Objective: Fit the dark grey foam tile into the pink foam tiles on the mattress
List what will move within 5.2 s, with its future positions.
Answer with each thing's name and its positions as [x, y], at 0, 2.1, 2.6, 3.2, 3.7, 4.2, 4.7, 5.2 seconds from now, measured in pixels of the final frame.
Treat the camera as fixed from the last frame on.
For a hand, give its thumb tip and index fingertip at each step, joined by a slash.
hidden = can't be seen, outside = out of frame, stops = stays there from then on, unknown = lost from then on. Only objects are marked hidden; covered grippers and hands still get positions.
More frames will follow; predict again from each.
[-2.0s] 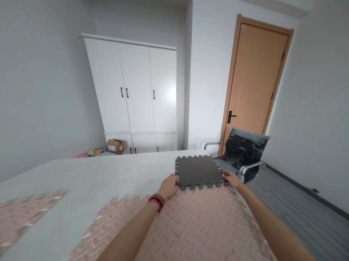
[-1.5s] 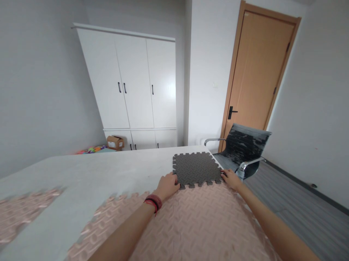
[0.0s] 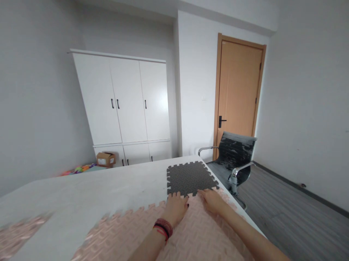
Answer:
pink foam tile: [15, 236] [15, 236] [65, 201] [92, 181] [145, 193] [144, 189] stops
right hand: [205, 200]/[198, 194] [213, 200]/[212, 190] [213, 200]/[212, 191] [197, 190]/[196, 183] [169, 204]/[165, 199] [163, 203]/[164, 198] [163, 205]/[163, 200] [163, 203]/[163, 203]

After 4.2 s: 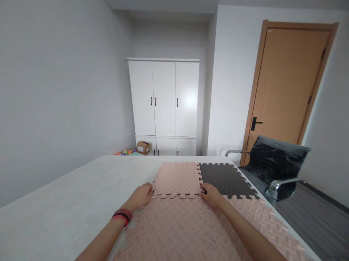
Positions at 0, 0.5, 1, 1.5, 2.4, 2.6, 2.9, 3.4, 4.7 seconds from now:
left hand: [154, 191]/[151, 194] [157, 195]/[161, 191] [168, 203]/[174, 197] [174, 204]/[176, 197] [183, 211]/[179, 195] [182, 212]/[178, 195] [181, 212]/[177, 194] [181, 211]/[177, 194] [171, 204]/[173, 193]
right hand: [201, 195]/[201, 191] [201, 197]/[200, 192] [202, 195]/[201, 196] [200, 201]/[195, 202] [201, 182]/[199, 180] [199, 183]/[198, 181] [197, 177]/[197, 173] [196, 176]/[199, 175] [205, 166]/[204, 163]

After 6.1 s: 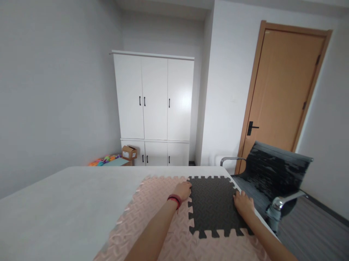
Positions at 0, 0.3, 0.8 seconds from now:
left hand: [193, 190]/[192, 187] [191, 184]/[191, 180] [192, 184]/[191, 180]

